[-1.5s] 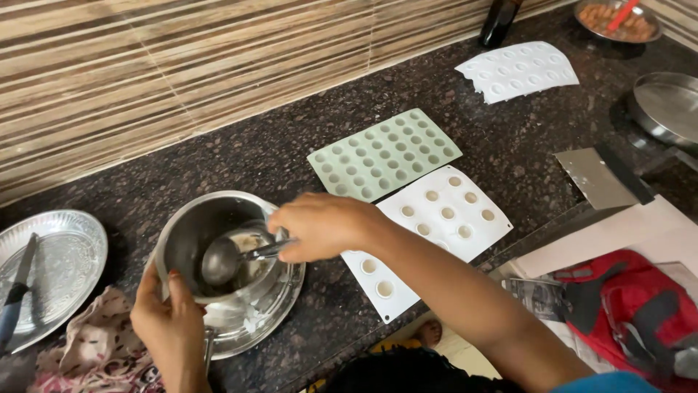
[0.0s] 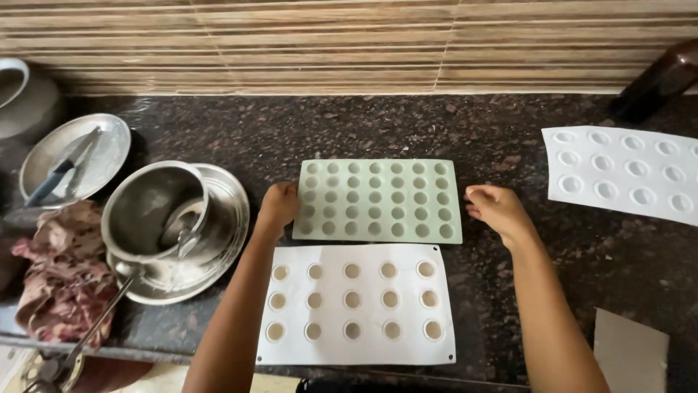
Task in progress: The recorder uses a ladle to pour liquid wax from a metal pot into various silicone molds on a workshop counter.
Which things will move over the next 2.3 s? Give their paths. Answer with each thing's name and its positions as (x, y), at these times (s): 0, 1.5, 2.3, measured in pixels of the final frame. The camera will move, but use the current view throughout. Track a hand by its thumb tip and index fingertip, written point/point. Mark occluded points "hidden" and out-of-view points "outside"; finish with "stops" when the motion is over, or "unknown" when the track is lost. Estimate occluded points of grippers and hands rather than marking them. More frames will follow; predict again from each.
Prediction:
green silicone mold: (377, 200) (396, 176) (415, 138)
left hand: (294, 188)/(299, 191) (315, 161)/(317, 159) (344, 131)/(344, 129)
right hand: (472, 191)/(467, 191) (484, 167)/(478, 167) (487, 133)/(485, 132)

